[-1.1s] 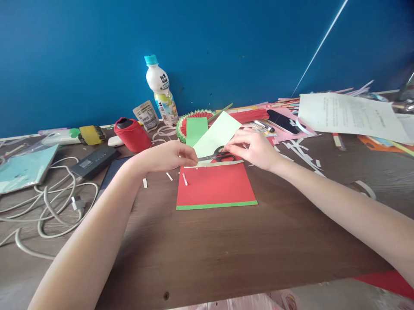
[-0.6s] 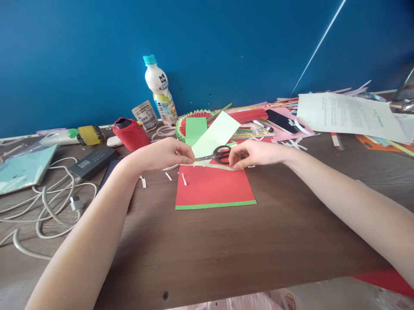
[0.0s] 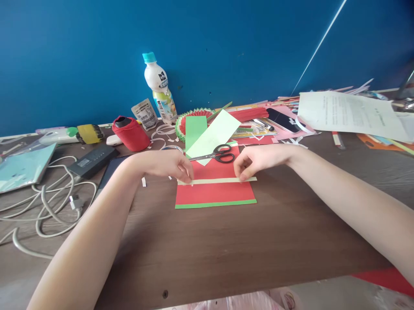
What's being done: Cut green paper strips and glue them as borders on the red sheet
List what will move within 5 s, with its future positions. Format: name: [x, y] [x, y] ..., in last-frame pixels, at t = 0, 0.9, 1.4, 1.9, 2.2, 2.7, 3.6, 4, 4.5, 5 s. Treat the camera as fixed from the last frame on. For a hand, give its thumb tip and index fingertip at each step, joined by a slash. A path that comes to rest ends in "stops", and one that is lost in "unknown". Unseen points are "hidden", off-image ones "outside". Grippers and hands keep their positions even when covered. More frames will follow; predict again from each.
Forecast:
thin pale green paper strip: [217, 181] [231, 199] stops
red paper sheet with green border: [215, 185] [226, 180] stops
left hand: [190, 182]/[190, 185] [203, 206]/[199, 207] [202, 208]/[199, 209] [202, 206]/[198, 207] [202, 208]/[199, 206] [202, 208]/[199, 205] [200, 208]/[194, 203] [194, 208]/[191, 202] [196, 205]/[190, 200] [212, 207]/[202, 201]
right hand: [240, 182]/[243, 182] [255, 198]/[258, 197] [250, 198]/[258, 196] stops

